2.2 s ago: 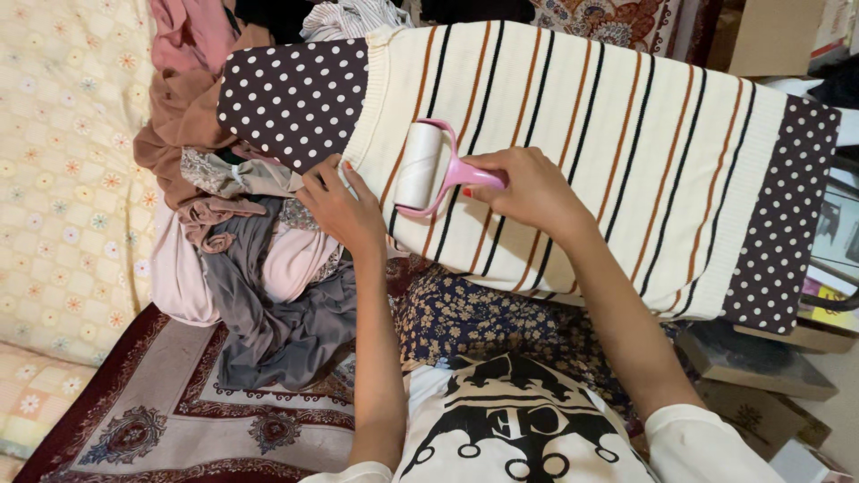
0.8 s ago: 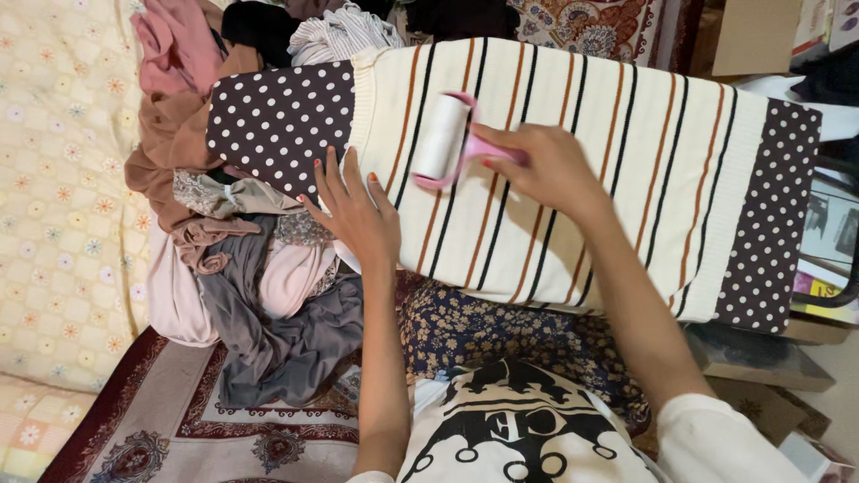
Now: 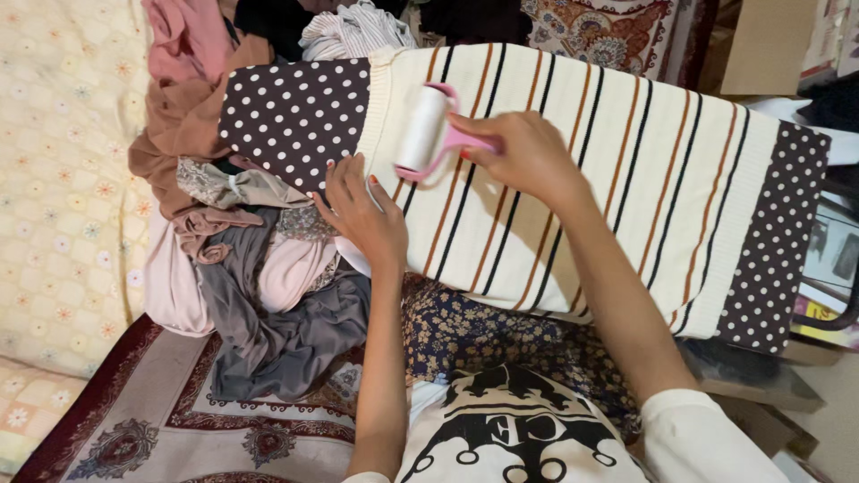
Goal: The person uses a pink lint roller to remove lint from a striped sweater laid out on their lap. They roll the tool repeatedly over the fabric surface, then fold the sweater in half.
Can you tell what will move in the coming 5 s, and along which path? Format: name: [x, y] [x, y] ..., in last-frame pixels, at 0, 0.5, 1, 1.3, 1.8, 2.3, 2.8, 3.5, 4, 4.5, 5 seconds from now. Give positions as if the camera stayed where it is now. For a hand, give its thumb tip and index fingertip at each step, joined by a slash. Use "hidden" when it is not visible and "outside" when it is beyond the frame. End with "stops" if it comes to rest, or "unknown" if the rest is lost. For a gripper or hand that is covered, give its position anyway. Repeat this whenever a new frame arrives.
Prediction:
pink lint roller: [438, 134] [512, 162] [482, 155] [549, 180] [428, 144] [519, 173] [458, 152] [424, 143] [552, 158] [424, 109] [538, 142]
left hand: [373, 182]/[360, 157] [371, 183]/[362, 157] [373, 185]/[368, 159] [370, 183]/[367, 161] [374, 183]/[367, 160] [370, 190]/[362, 157] [367, 189]/[361, 159] [369, 185]/[353, 155] [375, 184]/[371, 158] [390, 171]/[374, 143] [390, 170]/[372, 141]
right hand: [466, 160]/[453, 119] [546, 188]/[537, 153] [512, 181]/[504, 151] [585, 207]/[576, 174] [457, 174]/[444, 143] [545, 201]/[540, 169] [485, 178]/[471, 142] [451, 173]/[439, 133] [590, 189]/[582, 152] [456, 131]/[439, 93] [574, 168]/[560, 130]

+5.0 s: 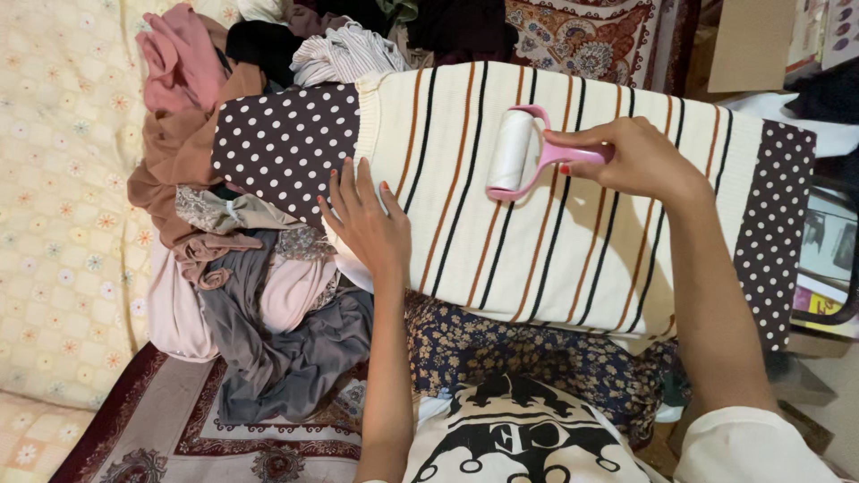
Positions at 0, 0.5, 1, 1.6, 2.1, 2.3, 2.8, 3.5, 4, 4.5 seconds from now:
pink lint roller: [526, 153] [400, 120] [514, 152] [462, 142] [485, 154] [430, 137] [534, 167] [440, 85] [516, 110] [432, 97]
left hand: [381, 188]/[362, 161] [379, 187]/[359, 159] [377, 184]/[359, 157] [374, 190]/[365, 160] [371, 192]/[361, 161] [372, 193]/[360, 163] [383, 180]/[376, 151] [402, 166]/[376, 132] [397, 166]/[373, 134] [397, 165]/[365, 134]
right hand: [563, 177]/[548, 140] [437, 141]/[412, 100] [551, 180]/[539, 144] [492, 170]/[483, 139] [511, 180]/[503, 147] [454, 161]/[441, 128] [573, 190]/[557, 155] [474, 108]/[462, 61] [559, 132]/[546, 93] [471, 117]/[453, 79]

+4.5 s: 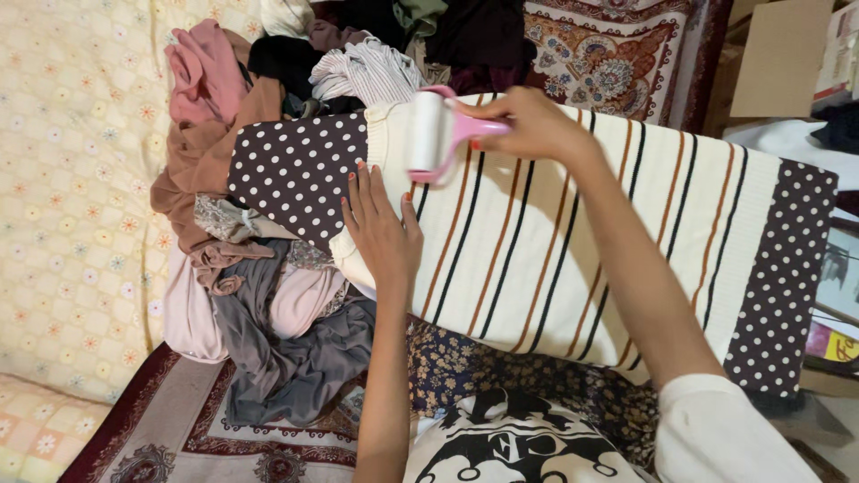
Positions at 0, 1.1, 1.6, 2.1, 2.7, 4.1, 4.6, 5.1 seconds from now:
pink lint roller: [442, 131] [546, 155] [429, 130] [575, 165] [591, 186] [783, 155] [777, 113] [749, 176]
cream striped sweater: [558, 233] [558, 233] [558, 233] [558, 233] [545, 228] [551, 237] [560, 237] [589, 247]
left hand: [403, 198]/[374, 167] [387, 202]/[367, 162] [386, 198]/[368, 162] [392, 195]/[375, 164] [385, 178]/[373, 187] [603, 248]/[607, 204] [629, 221]/[627, 172] [623, 183]/[620, 126]
right hand: [479, 152]/[463, 114] [588, 181]/[576, 138] [465, 153]/[453, 112] [607, 204]/[611, 149] [616, 217]/[623, 222] [762, 201]/[770, 192] [765, 158]/[779, 151] [746, 225]/[809, 186]

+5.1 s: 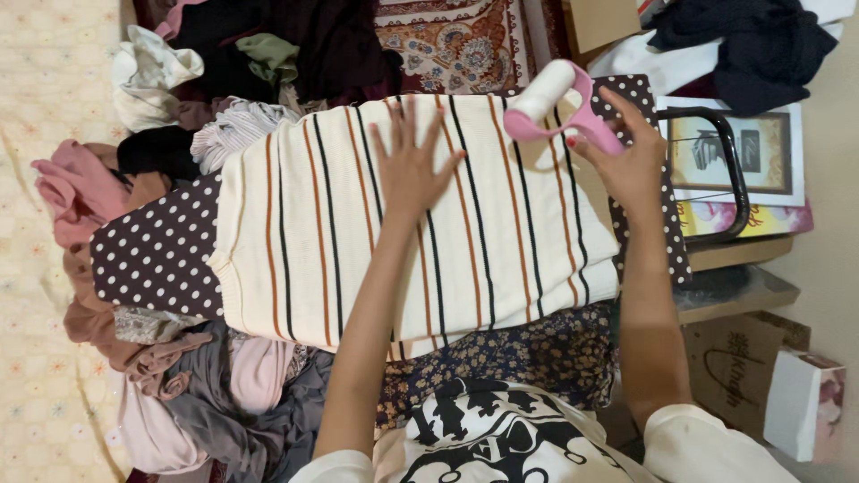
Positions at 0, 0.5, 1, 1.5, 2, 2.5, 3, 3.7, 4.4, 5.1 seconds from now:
pink lint roller: [556, 105] [540, 122] [556, 160] [554, 154] [583, 98] [495, 130] [507, 132] [571, 63] [593, 119] [522, 130]
left hand: [463, 150]/[440, 102] [477, 173]/[459, 126] [473, 173]/[457, 126] [473, 172]/[457, 126] [476, 176]/[450, 133] [397, 201]/[362, 168] [392, 199]/[365, 167] [501, 213]/[493, 173] [494, 150]/[471, 102] [435, 216]/[400, 175]
right hand: [573, 146]/[601, 96] [556, 157]/[562, 128] [561, 195]/[572, 160] [559, 187]/[568, 157] [610, 128]/[616, 74] [532, 138]/[509, 105] [548, 139]/[526, 105] [589, 89]/[602, 84] [625, 142]/[635, 108] [554, 134]/[543, 107]

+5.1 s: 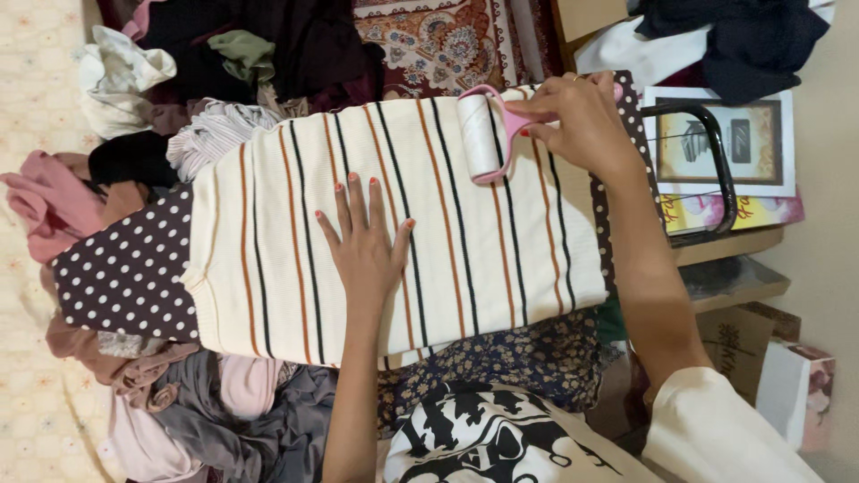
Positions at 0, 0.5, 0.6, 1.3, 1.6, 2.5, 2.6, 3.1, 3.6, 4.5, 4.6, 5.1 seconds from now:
pink lint roller: [494, 131] [427, 143] [394, 148] [404, 138] [439, 135] [304, 161] [337, 154] [303, 145] [347, 132] [287, 149] [247, 161] [288, 151]
left hand: [409, 222]/[371, 182] [381, 232]/[339, 195] [381, 231]/[340, 195] [301, 207]/[272, 179] [212, 176]/[177, 169] [178, 181]/[179, 191] [177, 183]/[180, 193] [182, 185]/[174, 197] [177, 184]/[176, 198] [181, 187]/[179, 199] [177, 190]/[177, 200] [176, 223]/[174, 234]
right hand: [527, 135]/[514, 108] [454, 150]/[438, 122] [424, 155]/[408, 131] [435, 147]/[433, 127] [468, 144]/[459, 115] [335, 169]/[329, 150] [366, 159]/[358, 139] [337, 152]/[322, 127] [373, 136]/[364, 111] [317, 150]/[300, 135] [276, 166]/[265, 149] [321, 151]/[299, 130]

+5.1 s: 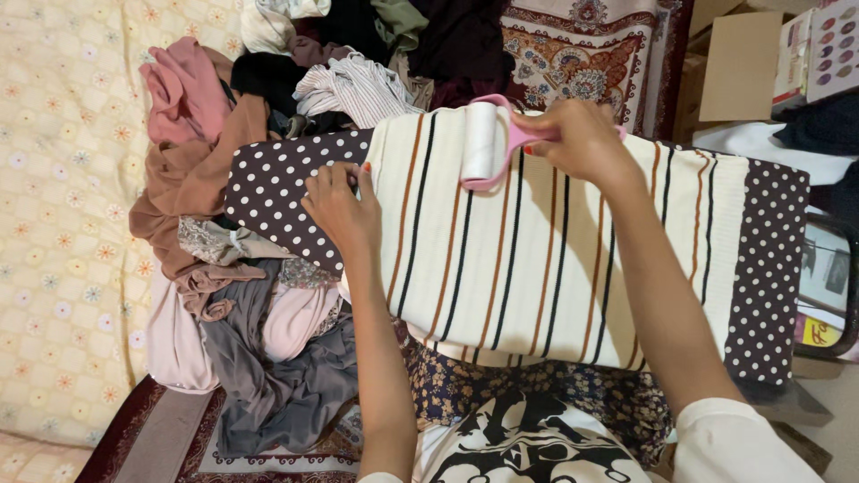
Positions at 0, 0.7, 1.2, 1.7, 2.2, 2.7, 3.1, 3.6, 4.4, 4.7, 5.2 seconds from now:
pink lint roller: [495, 141] [516, 145] [451, 145] [498, 148] [579, 163] [587, 156] [560, 148] [661, 176] [676, 187] [652, 179] [673, 178]
cream striped sweater: [545, 239] [546, 238] [546, 236] [542, 237] [529, 231] stops
left hand: [365, 167]/[359, 176] [361, 163]/[358, 173] [361, 160]/[356, 172] [361, 162]/[356, 171] [369, 165]/[347, 153] [484, 164]/[456, 127] [483, 165]/[455, 128] [488, 167]/[460, 131] [586, 191]/[582, 150] stops
right hand: [528, 153]/[515, 126] [549, 158]/[534, 128] [479, 158]/[468, 137] [525, 162]/[516, 139] [605, 178]/[598, 157] [616, 173]/[609, 151] [587, 171]/[582, 144] [693, 190]/[687, 157] [705, 206]/[701, 176] [679, 202]/[678, 168] [695, 205]/[703, 180]

